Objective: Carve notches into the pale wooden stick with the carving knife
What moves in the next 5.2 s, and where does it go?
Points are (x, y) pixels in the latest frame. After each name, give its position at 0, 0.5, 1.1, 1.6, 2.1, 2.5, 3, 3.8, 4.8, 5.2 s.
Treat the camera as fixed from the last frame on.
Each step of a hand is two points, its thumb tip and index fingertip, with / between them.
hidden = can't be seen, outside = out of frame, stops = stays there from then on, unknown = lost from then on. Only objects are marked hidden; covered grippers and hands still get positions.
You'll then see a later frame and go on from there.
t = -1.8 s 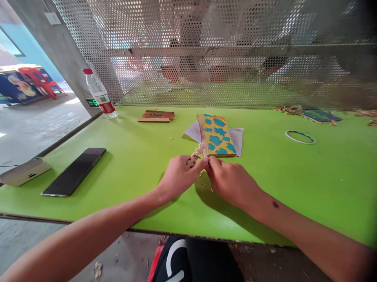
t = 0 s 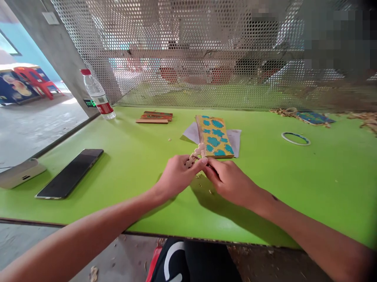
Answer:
pale notched wooden stick: (194, 154) (194, 152) (190, 143) (180, 158) (174, 170) (176, 173) (176, 179) (172, 189) stops
carving knife with dark red handle: (207, 163) (220, 155) (236, 152) (206, 173) (197, 182) (195, 185) (194, 185) (191, 186) stops
left hand: (208, 160)/(188, 171) (202, 156)/(195, 163) (181, 138)/(178, 134) (170, 132)/(176, 137) (179, 132)/(180, 144) (189, 138)/(184, 152) (188, 142)/(185, 150) (183, 144)/(182, 152) (183, 145)/(182, 152) (186, 145)/(185, 152)
right hand: (203, 166)/(206, 175) (211, 155)/(214, 162) (214, 149)/(219, 155) (193, 173)/(199, 180) (196, 186)/(191, 182) (195, 187)/(195, 189) (194, 187)/(194, 188) (191, 188)/(194, 191) (191, 190)/(194, 195) (192, 192)/(195, 196)

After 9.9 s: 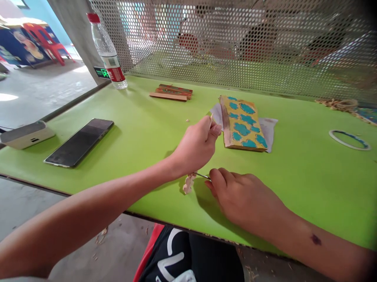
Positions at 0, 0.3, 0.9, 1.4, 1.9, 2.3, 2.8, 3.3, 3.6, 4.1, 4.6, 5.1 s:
carving knife with dark red handle: (209, 179) (210, 180) (209, 180) (210, 179) (212, 177) (207, 178) (211, 182) (217, 177) (214, 178) (210, 177) stops

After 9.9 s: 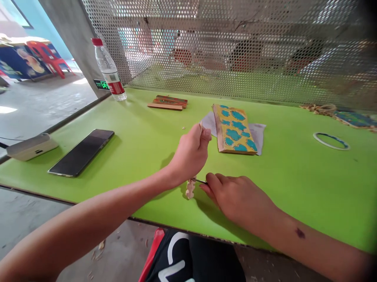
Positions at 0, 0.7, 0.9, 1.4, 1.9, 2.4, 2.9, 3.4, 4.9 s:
pale notched wooden stick: (191, 183) (191, 183) (192, 183) (192, 183) (191, 182) (192, 178) (202, 138) (226, 136) (219, 147)
carving knife with dark red handle: (205, 183) (205, 182) (205, 183) (202, 180) (204, 181) (206, 179) (249, 156) (279, 144) (234, 156)
left hand: (209, 130)/(209, 142) (209, 129)/(209, 141) (208, 130)/(208, 141) (210, 130)/(209, 141) (210, 130)/(208, 141) (205, 130)/(206, 140) (193, 116)/(189, 122) (217, 132)/(230, 130) (241, 155)/(216, 165)
right hand: (204, 186)/(211, 191) (203, 183)/(211, 189) (204, 185)/(210, 190) (203, 181)/(217, 193) (201, 184)/(209, 189) (206, 180)/(219, 192) (226, 153)/(225, 157) (255, 137)/(256, 135) (227, 160)/(223, 160)

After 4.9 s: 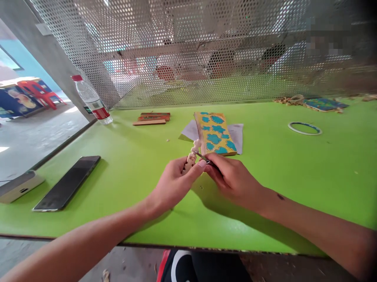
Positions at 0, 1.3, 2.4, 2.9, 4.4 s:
carving knife with dark red handle: (209, 162) (215, 153) (207, 166) stops
left hand: (210, 162)/(193, 174) (200, 159)/(190, 171) (204, 163)/(188, 177) (204, 161)/(184, 175) (206, 163)/(184, 175)
right hand: (202, 168)/(201, 168) (207, 158)/(209, 159) (203, 172)/(206, 179) (204, 170)/(205, 175) (200, 172)/(204, 180)

